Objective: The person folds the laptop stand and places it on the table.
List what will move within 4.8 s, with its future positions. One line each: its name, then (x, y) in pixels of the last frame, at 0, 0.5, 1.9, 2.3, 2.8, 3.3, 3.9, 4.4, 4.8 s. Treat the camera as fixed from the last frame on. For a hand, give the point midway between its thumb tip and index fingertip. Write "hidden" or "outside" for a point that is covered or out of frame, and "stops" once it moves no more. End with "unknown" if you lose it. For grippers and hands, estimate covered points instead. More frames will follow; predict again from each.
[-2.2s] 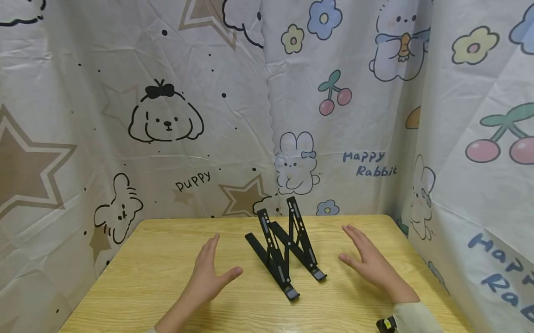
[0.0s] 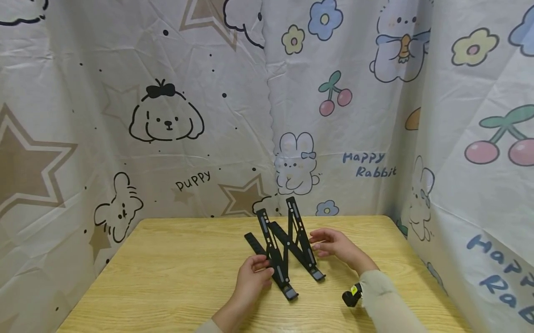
black folding laptop stand: (289, 246) (288, 246) (285, 248) (283, 248) (281, 246) stops
left hand: (269, 260) (274, 259) (269, 255) (265, 252) (263, 249) (261, 248) (257, 250) (259, 251) (262, 251)
right hand: (311, 237) (308, 242) (305, 249) (304, 251) (301, 252) (294, 255) stops

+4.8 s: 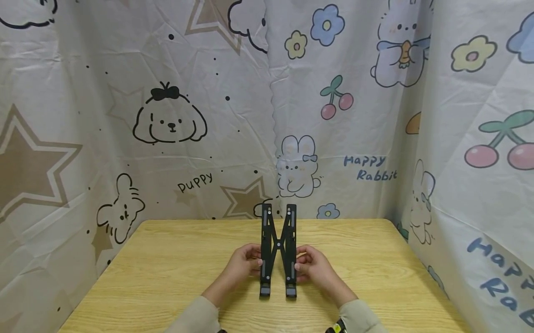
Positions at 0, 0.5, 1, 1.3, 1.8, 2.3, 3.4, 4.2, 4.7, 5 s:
left hand: (263, 253) (264, 252) (270, 253) (272, 254) (273, 255) (271, 265) (273, 281) (270, 278) (266, 273) (260, 268)
right hand: (293, 257) (289, 257) (287, 256) (287, 256) (289, 257) (301, 238) (290, 207) (293, 208) (299, 209) (300, 210)

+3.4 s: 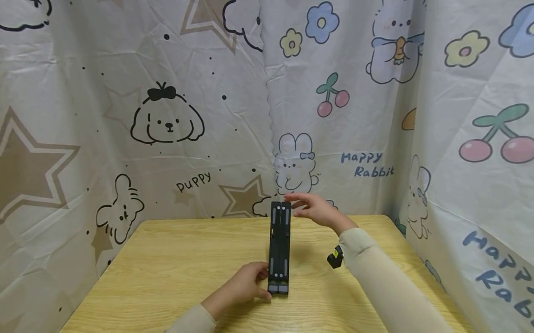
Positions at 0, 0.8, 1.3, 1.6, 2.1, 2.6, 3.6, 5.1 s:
left hand: (272, 278) (269, 275) (265, 271) (259, 266) (256, 263) (260, 266) (263, 268) (273, 242)
right hand: (288, 204) (291, 206) (296, 207) (297, 207) (296, 208) (294, 206) (296, 208) (303, 228)

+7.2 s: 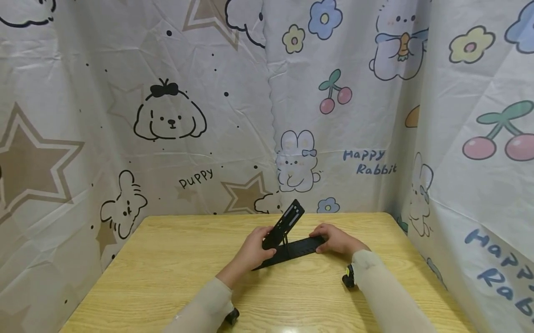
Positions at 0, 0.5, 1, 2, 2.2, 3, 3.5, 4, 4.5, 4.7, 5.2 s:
black folding laptop stand: (285, 239) (285, 240) (285, 240) (288, 246) (288, 247) (288, 248) (288, 249) (288, 250) (288, 251) stops
right hand: (311, 240) (312, 245) (315, 248) (316, 260) (315, 263) (313, 267) (316, 261) (319, 257) (313, 264) (310, 266) (304, 268)

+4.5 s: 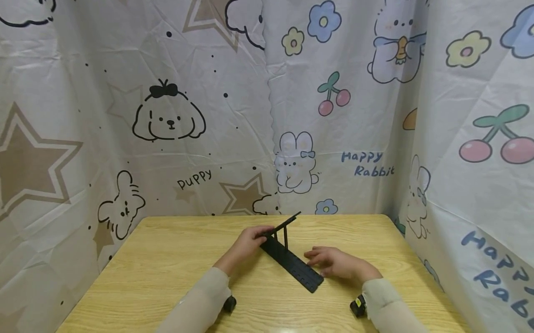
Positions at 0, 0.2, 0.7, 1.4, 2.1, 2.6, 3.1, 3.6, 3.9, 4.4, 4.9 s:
left hand: (270, 230) (269, 230) (268, 230) (267, 229) (269, 228) (270, 227) (271, 228) (270, 225) (265, 221) (259, 230) (268, 241)
right hand: (311, 266) (308, 267) (302, 269) (296, 272) (293, 274) (290, 275) (289, 276) (288, 272) (285, 260) (289, 247) (287, 240)

